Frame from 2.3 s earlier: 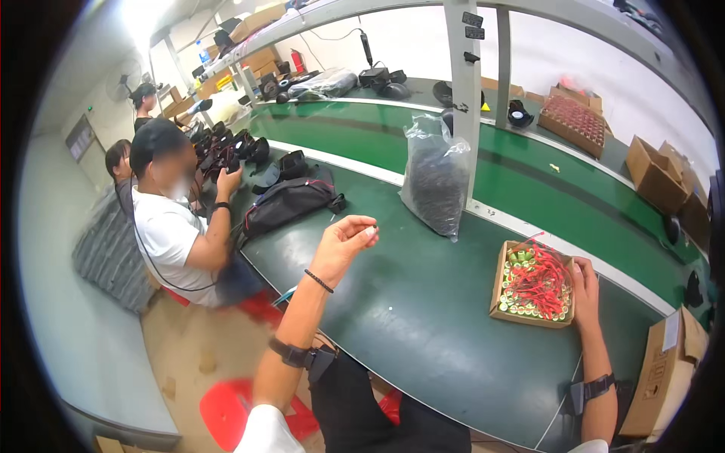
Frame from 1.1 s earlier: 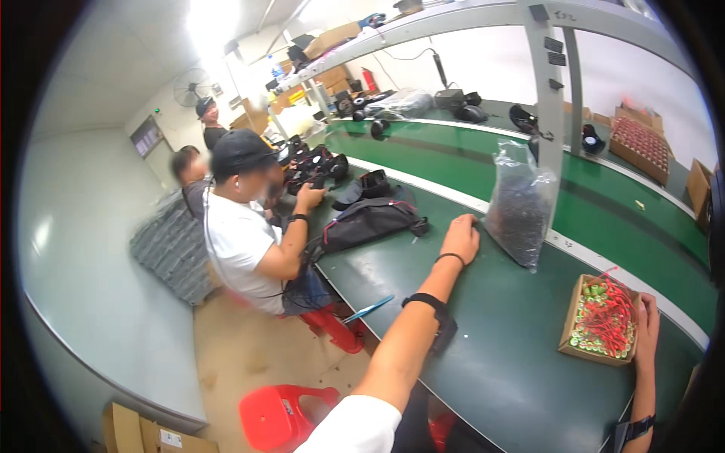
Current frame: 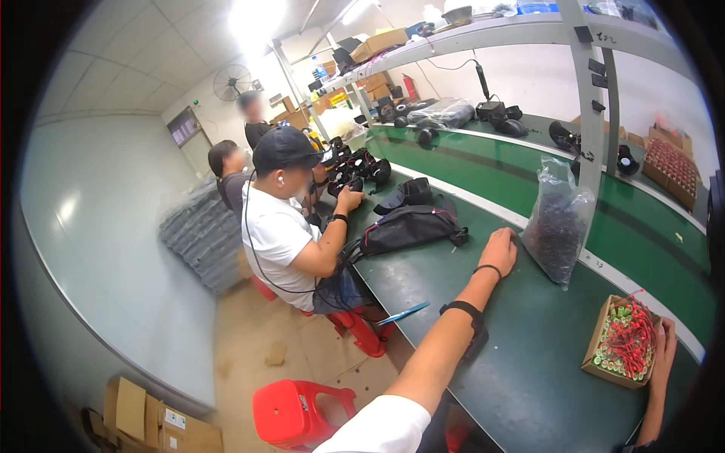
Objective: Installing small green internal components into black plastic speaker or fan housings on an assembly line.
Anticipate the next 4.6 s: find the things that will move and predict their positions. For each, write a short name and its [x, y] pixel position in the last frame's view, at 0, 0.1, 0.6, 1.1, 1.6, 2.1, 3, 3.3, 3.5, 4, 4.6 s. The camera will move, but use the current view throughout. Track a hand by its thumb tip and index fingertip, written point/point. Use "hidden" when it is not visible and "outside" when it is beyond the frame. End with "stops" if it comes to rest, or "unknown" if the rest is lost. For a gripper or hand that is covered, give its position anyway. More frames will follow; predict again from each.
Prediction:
black plastic housing shell: hidden hidden hidden [605, 177] [605, 177] [605, 177] [605, 177] [605, 177] [605, 177] [605, 177] [628, 198]
green battery with red wire: hidden hidden hidden hidden hidden hidden [575, 308] [617, 305] [621, 311] hidden hidden
left hand: [510, 243]/[510, 234] [509, 243]/[510, 234] [512, 243]/[513, 236] [499, 240]/[502, 232] [499, 222]/[498, 221] [613, 296]/[615, 281] [593, 283]/[593, 286] [610, 309]/[626, 290] [603, 312]/[616, 295] [597, 298]/[595, 292] [597, 334]/[598, 309]
right hand: [663, 328]/[657, 324] [663, 328]/[658, 324] [664, 329]/[659, 323] [657, 328]/[655, 321] [657, 337]/[656, 330] [657, 327]/[655, 321] [656, 334]/[654, 327] [658, 330]/[656, 322] [655, 329]/[655, 322] [643, 204]/[651, 189] [624, 204]/[628, 181]

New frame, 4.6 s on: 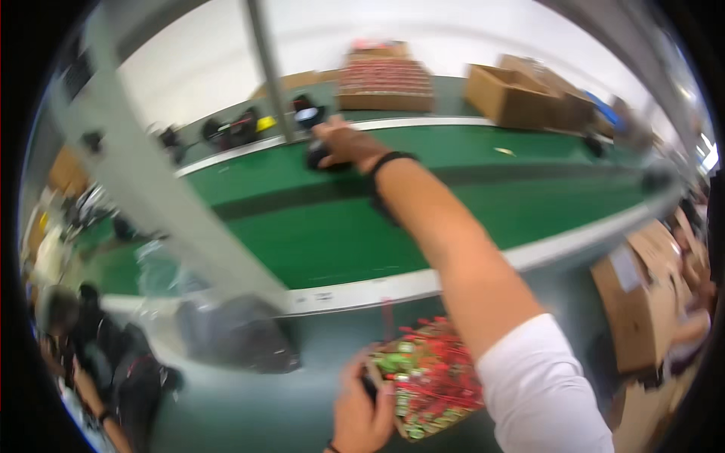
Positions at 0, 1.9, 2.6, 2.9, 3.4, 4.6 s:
small cardboard box of green batteries: [428, 379] [427, 413] stops
black plastic housing shell: [325, 155] hidden outside [469, 443] [448, 435] [480, 422]
left hand: [390, 383]/[365, 352] [390, 357]/[359, 327] [465, 435]/[476, 423] [441, 421]/[452, 408] [425, 405]/[427, 391] [431, 422]/[446, 396]

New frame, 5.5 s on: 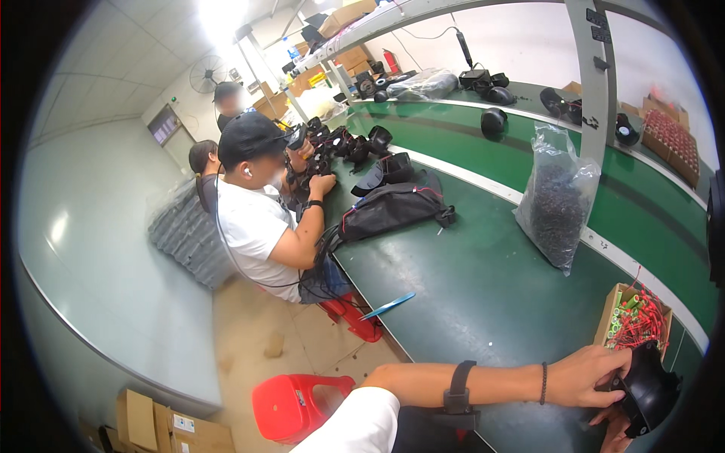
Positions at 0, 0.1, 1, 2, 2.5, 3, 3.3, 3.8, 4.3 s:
black plastic housing shell: [646, 388] [647, 389] [641, 392] [634, 409] [634, 404] [634, 403] [636, 402] [637, 403] [616, 384]
left hand: [611, 396]/[614, 376] [612, 398]/[616, 380] [609, 387]/[630, 372] [604, 390]/[645, 367] [604, 387]/[643, 363] [608, 382]/[648, 352] [610, 382]/[646, 354] [608, 387]/[648, 355] [595, 361]/[621, 327]
right hand: [625, 435]/[611, 406] [619, 442]/[610, 409] [560, 404]/[552, 381] [604, 408]/[605, 392] [589, 440]/[606, 394] [595, 437]/[607, 396] [598, 438]/[606, 400] [595, 446]/[605, 406] [580, 435]/[618, 370]

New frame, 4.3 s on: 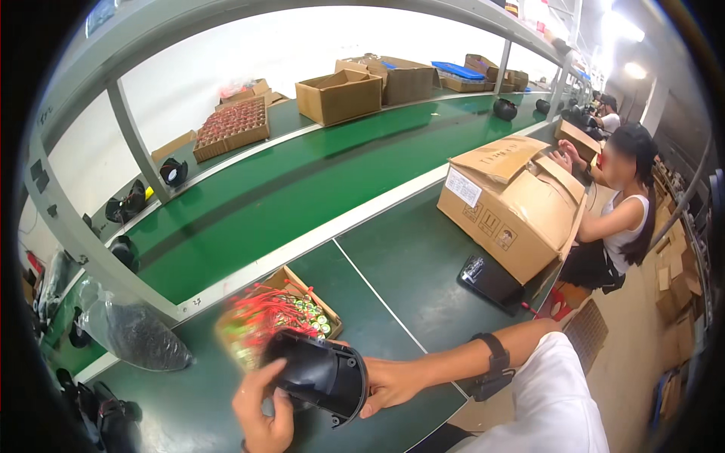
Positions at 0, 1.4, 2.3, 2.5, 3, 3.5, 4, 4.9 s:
black plastic housing shell: [317, 374] [337, 269] [350, 257] stops
black housing with speaker and wire: [79, 330] [79, 330] [79, 330] [79, 330] [99, 328] outside [287, 452] outside
green battery with red wire: hidden hidden hidden hidden hidden [212, 296] [235, 367] outside
right hand: [360, 421]/[311, 358] [345, 302]/[357, 247] [266, 325]/[258, 317] [239, 336]/[243, 325] [252, 330]/[232, 309] [210, 301]/[196, 266] [240, 385]/[231, 341] outside

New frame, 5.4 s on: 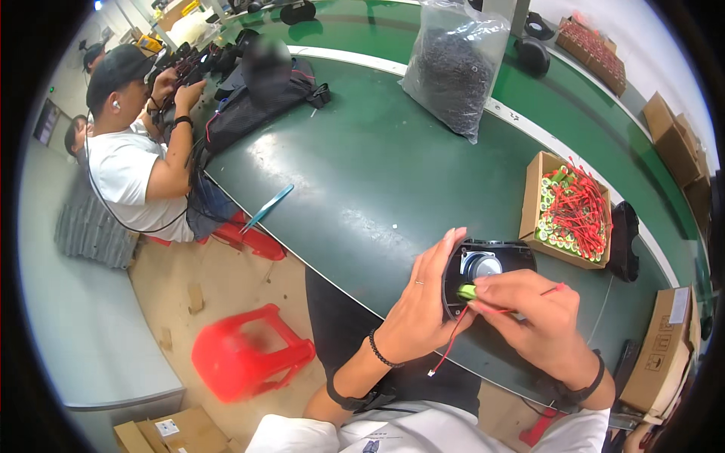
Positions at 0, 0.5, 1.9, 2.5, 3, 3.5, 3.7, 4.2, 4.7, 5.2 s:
black housing with speaker and wire: [487, 275] [468, 275] [477, 317] [498, 433] hidden [694, 228] [699, 233] stops
green battery with red wire: [468, 292] [458, 297] [466, 279] [485, 285] hidden hidden hidden hidden hidden hidden
left hand: [473, 307]/[452, 228] [469, 307]/[454, 237] [474, 275]/[468, 226] [501, 300]/[491, 228] [454, 274]/[452, 226] [449, 277]/[451, 235] [430, 263]/[429, 225] [433, 273]/[462, 227] [449, 278]/[475, 224] [441, 277]/[461, 228]
right hand: [481, 307]/[484, 293] [482, 322]/[480, 303] [480, 308]/[522, 242] [495, 315]/[557, 252] [656, 219]/[687, 212] [650, 229]/[680, 230] [634, 212]/[669, 214] unknown

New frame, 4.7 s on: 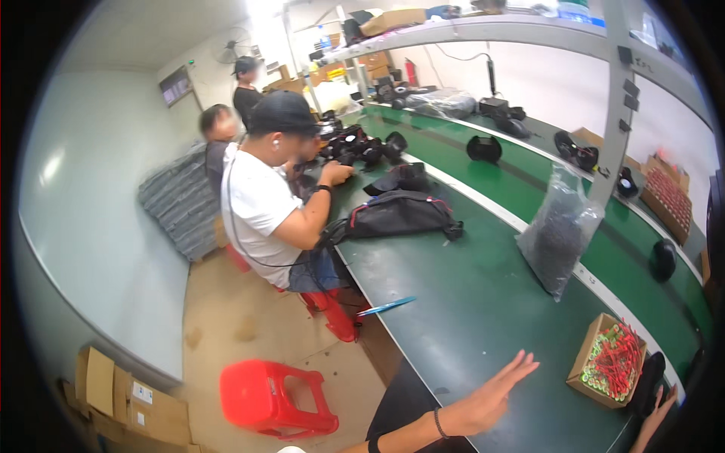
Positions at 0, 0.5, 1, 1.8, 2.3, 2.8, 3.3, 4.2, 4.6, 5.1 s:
small cardboard box of green batteries: [608, 361] [608, 361] [608, 361] [608, 361] [608, 361] [608, 361] [608, 361] [608, 361] [607, 356] [591, 325]
black plastic housing shell: [648, 384] [648, 384] [648, 384] [648, 384] [647, 382] [639, 380] [666, 358] [610, 411] [599, 401] [599, 401]
left hand: [501, 398]/[534, 362] [495, 396]/[522, 363] [495, 399]/[532, 375] [503, 403]/[527, 385] [505, 400]/[530, 383] [500, 401]/[525, 384] [484, 399]/[508, 385] [592, 430]/[627, 379] [573, 445]/[610, 406] [577, 432]/[608, 392]
right hand: [662, 393]/[674, 384] [660, 389]/[672, 381] [661, 387]/[672, 379] [660, 387]/[671, 380] [661, 386]/[671, 379] [650, 390]/[659, 366] [634, 388]/[657, 361] [617, 421]/[628, 397] [596, 406]/[635, 370] [584, 372]/[614, 345]

